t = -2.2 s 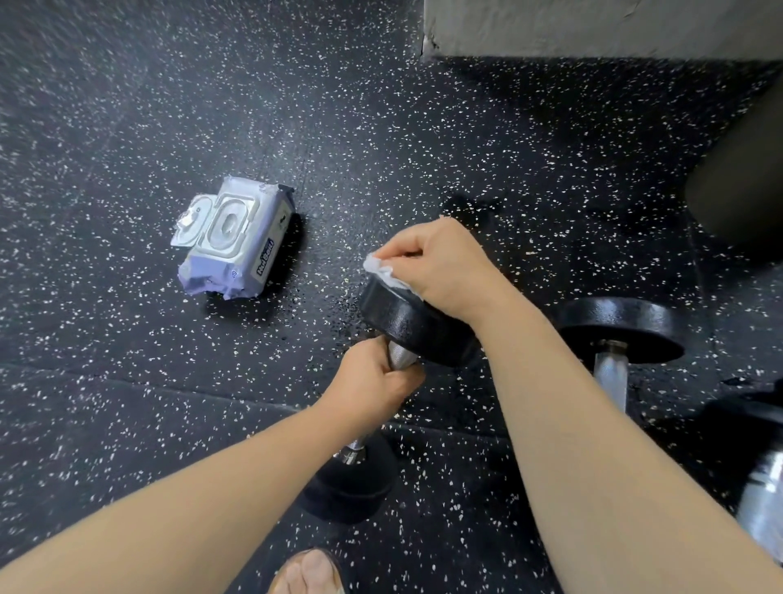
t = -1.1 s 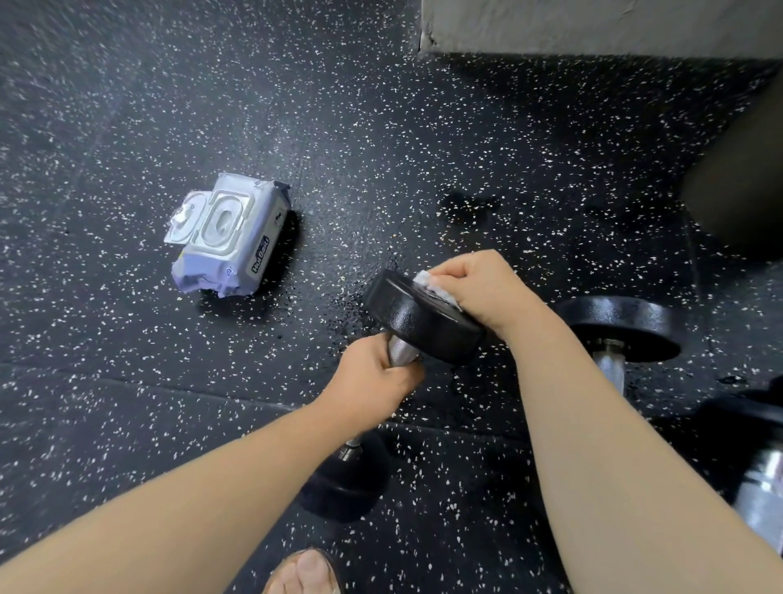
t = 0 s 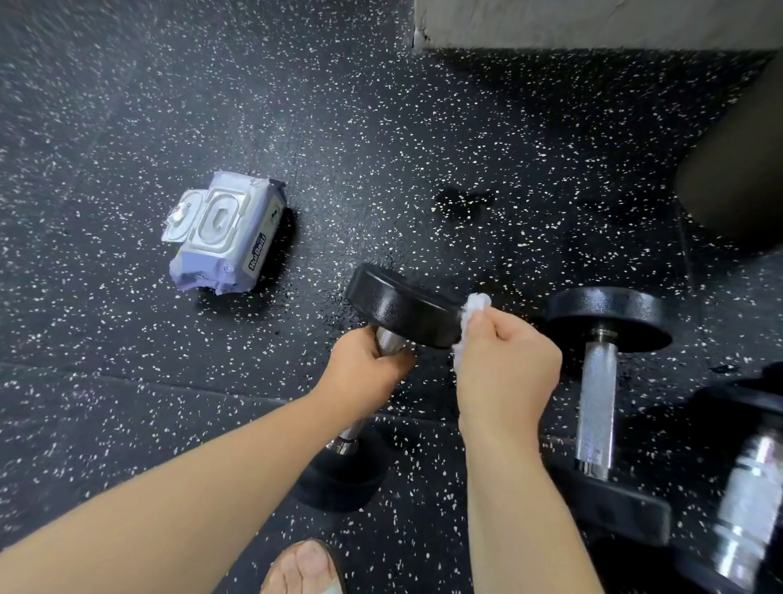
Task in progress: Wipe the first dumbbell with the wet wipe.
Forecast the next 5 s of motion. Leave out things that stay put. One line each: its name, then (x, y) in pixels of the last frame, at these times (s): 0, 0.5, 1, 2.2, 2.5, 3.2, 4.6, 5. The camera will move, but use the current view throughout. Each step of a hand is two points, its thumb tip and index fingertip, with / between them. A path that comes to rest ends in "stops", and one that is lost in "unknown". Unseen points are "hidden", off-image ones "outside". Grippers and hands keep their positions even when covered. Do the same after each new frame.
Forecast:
black dumbbell with chrome handle: (368, 391) (361, 359) (369, 353) (375, 346) (380, 352) (398, 369) (399, 369) (419, 383)
white wet wipe: (471, 321) (436, 375) (445, 381) (538, 343) (491, 364) (447, 335) (471, 303) (449, 328)
left hand: (403, 356)/(389, 364) (396, 330)/(386, 337) (365, 339)/(367, 308) (409, 373)/(385, 361) (413, 349)/(397, 362) (430, 360)/(431, 354) (429, 342)/(425, 343) (441, 375)/(446, 374)
right hand: (480, 320)/(467, 353) (442, 357)/(427, 369) (452, 362)/(437, 372) (549, 322)/(535, 320) (496, 346)/(488, 345) (440, 342)/(444, 332) (438, 308)/(441, 288) (449, 334)/(448, 312)

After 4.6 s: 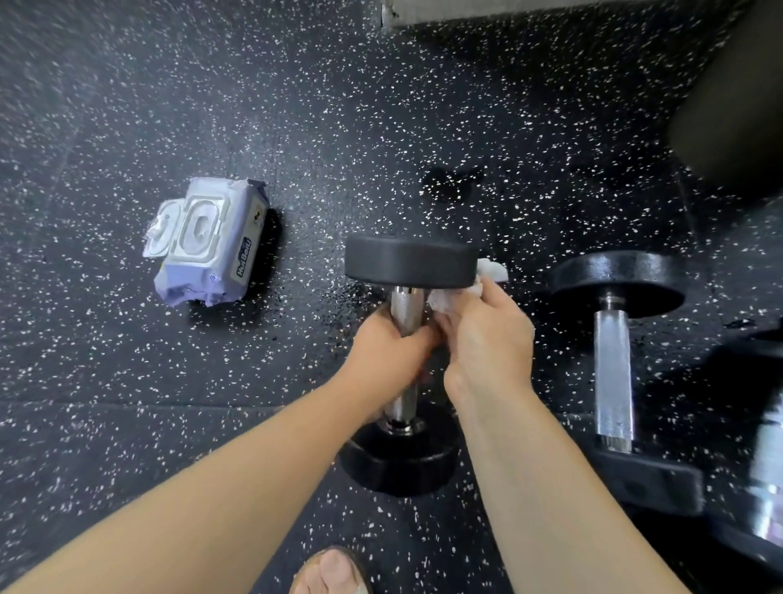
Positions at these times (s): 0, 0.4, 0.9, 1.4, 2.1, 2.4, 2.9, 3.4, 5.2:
black dumbbell with chrome handle: (404, 361) (427, 374) (425, 383) (397, 386) (381, 366) (375, 372) (371, 373) (398, 378) hidden
white wet wipe: (471, 284) (451, 314) (454, 318) (457, 322) (432, 302) (422, 302) (428, 319) (436, 314) hidden
left hand: (432, 331)/(428, 331) (448, 362)/(453, 361) (449, 375)/(452, 374) (442, 364)/(419, 356) (414, 357)/(410, 348) (406, 367)/(402, 353) (413, 339)/(400, 351) (430, 363)/(426, 355) unknown
right hand: (437, 294)/(438, 272) (452, 320)/(448, 297) (443, 319)/(423, 310) (439, 326)/(427, 310) (418, 316)/(407, 292) (406, 313)/(399, 291) (424, 322)/(420, 284) (421, 324)/(417, 312) unknown

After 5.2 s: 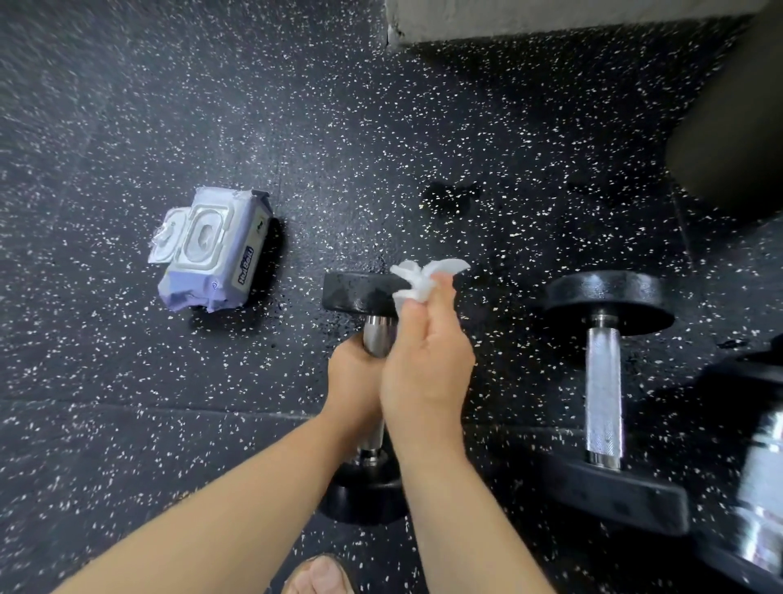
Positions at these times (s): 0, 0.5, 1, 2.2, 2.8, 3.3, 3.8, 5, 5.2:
black dumbbell with chrome handle: hidden (376, 390) (397, 400) (383, 402) (382, 412) (393, 414) (400, 412) (394, 414) (385, 410)
white wet wipe: hidden (442, 292) (385, 303) (464, 310) (460, 299) (454, 293) (385, 292) (383, 291) (420, 284)

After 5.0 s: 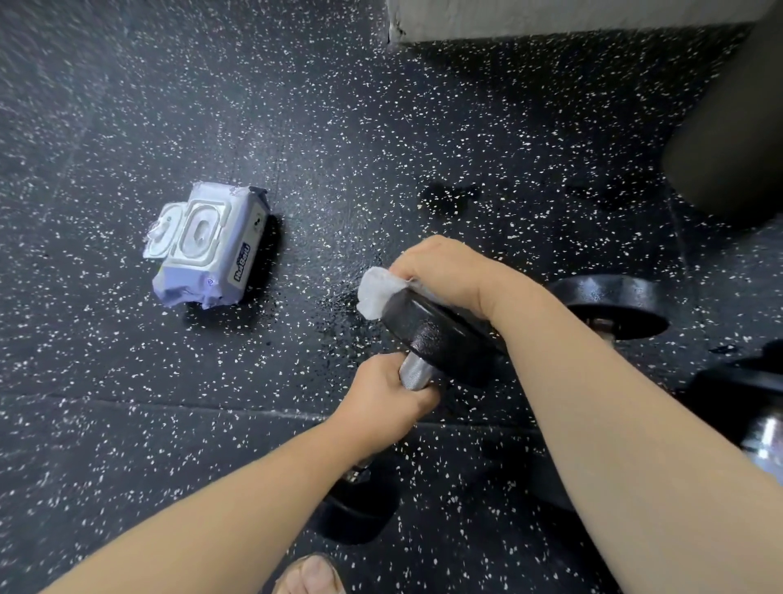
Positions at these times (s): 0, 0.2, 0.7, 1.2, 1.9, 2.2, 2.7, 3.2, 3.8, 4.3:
black dumbbell with chrome handle: (389, 414) (380, 411) (375, 406) (366, 401) (367, 395) (361, 393) (366, 398) (367, 399) (361, 391) (354, 374)
white wet wipe: (380, 291) (418, 285) (359, 290) (435, 290) (390, 276) (405, 287) (379, 278) (450, 308) (443, 337) (394, 359)
left hand: (429, 394)/(411, 394) (422, 386)/(401, 388) (414, 383)/(397, 379) (404, 376)/(384, 377) (404, 370)/(382, 367) (396, 365)/(376, 367) (404, 372)/(382, 374) (404, 373)/(384, 374) (396, 363)/(377, 368) (380, 360)/(374, 362)
right hand: (396, 275)/(399, 287) (431, 304)/(438, 319) (387, 285)/(347, 276) (459, 312)/(447, 329) (414, 290)/(378, 285) (423, 288)/(389, 286) (413, 289)/(364, 292) (467, 312)/(417, 303) (441, 330)/(426, 327) (401, 352)/(393, 342)

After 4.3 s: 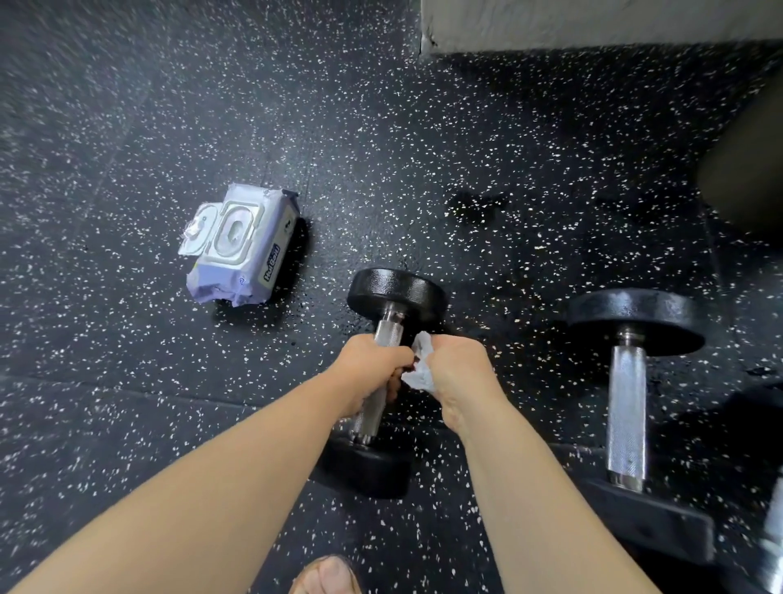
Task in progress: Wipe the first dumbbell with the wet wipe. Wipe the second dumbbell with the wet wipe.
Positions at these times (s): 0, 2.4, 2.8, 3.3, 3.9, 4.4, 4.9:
black dumbbell with chrome handle: (378, 377) (334, 353) stops
black dumbbell with chrome handle: (628, 413) (628, 413) (595, 403) (502, 407) (485, 401) (486, 402) (475, 395)
white wet wipe: (420, 364) (672, 421) (629, 412) (530, 416) (524, 372) (508, 359) (475, 402)
left hand: (404, 364)/(399, 367) (594, 409)/(578, 374) (613, 433)/(603, 415) (502, 435)/(509, 424) (480, 434)/(502, 419) (481, 432)/(491, 428) (445, 423)/(462, 430)
right hand: (425, 357)/(420, 348) (673, 409)/(677, 401) (629, 410)/(611, 405) (533, 411)/(521, 422) (535, 360)/(529, 362) (530, 370)/(532, 394) (480, 397)/(484, 414)

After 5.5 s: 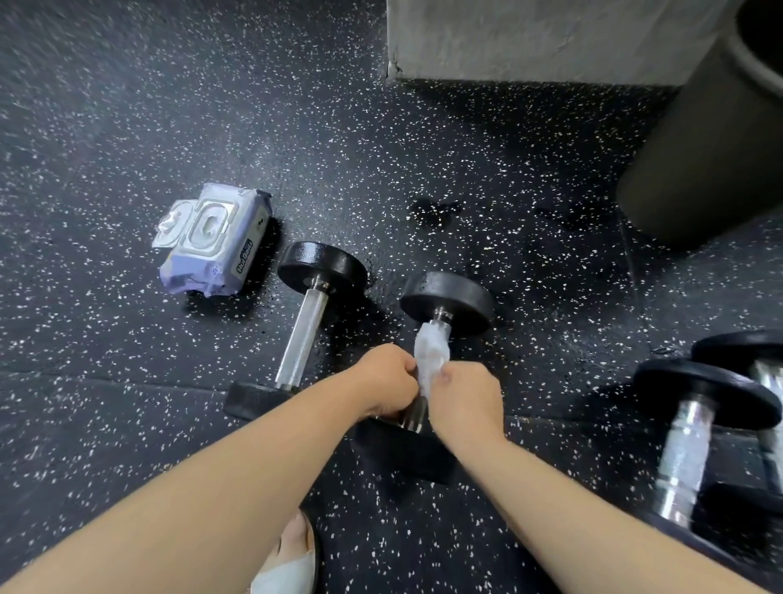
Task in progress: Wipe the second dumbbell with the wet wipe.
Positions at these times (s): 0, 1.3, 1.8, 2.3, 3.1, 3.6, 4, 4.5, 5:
black dumbbell with chrome handle: (428, 370) (412, 366) (404, 362) (453, 366) (438, 360) (421, 355) (410, 353) (400, 353) (416, 376)
white wet wipe: (431, 352) (440, 337) (404, 412) (454, 395) (430, 399) (431, 342) (414, 380) (428, 393) (484, 323)
left hand: (405, 388)/(414, 395) (394, 369)/(394, 343) (421, 353)/(395, 349) (461, 360)/(442, 364) (413, 361)/(429, 362) (394, 355)/(433, 356) (381, 353)/(398, 371) (430, 321)/(418, 331) (450, 332)/(442, 334)
right hand: (449, 376)/(442, 394) (436, 339)/(431, 330) (417, 406)/(400, 409) (470, 395)/(457, 400) (443, 396)/(428, 405) (433, 349)/(411, 331) (423, 372)/(410, 372) (429, 387)/(413, 388) (478, 335)/(477, 320)

